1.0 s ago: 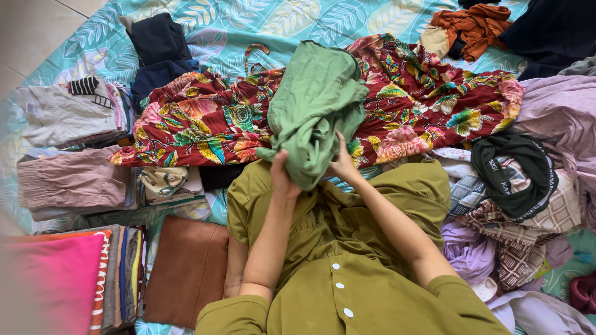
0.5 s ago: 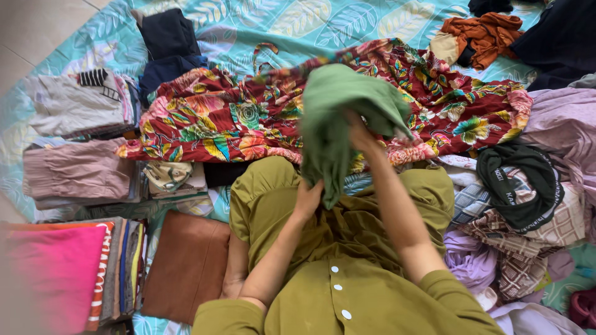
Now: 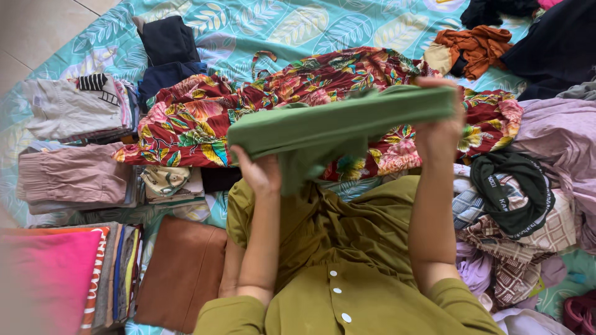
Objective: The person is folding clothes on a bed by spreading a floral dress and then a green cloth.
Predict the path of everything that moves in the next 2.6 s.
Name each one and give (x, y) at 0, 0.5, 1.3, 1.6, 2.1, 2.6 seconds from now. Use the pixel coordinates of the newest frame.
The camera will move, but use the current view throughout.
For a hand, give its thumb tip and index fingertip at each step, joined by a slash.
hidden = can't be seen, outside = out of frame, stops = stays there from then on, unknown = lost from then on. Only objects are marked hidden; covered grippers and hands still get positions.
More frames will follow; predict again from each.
green cloth: (337, 126) (407, 130) (332, 61) (347, 104) (322, 122) (322, 110)
left hand: (238, 145)/(245, 129) (203, 123)/(212, 112) (40, 92)/(66, 63) (147, 171)/(149, 153) (210, 145)/(214, 140) (323, 157)/(321, 153)
right hand: (446, 96)/(434, 88) (595, 116)/(584, 106) outside (552, 169)/(557, 159) (447, 139)/(436, 138) (332, 164)/(330, 162)

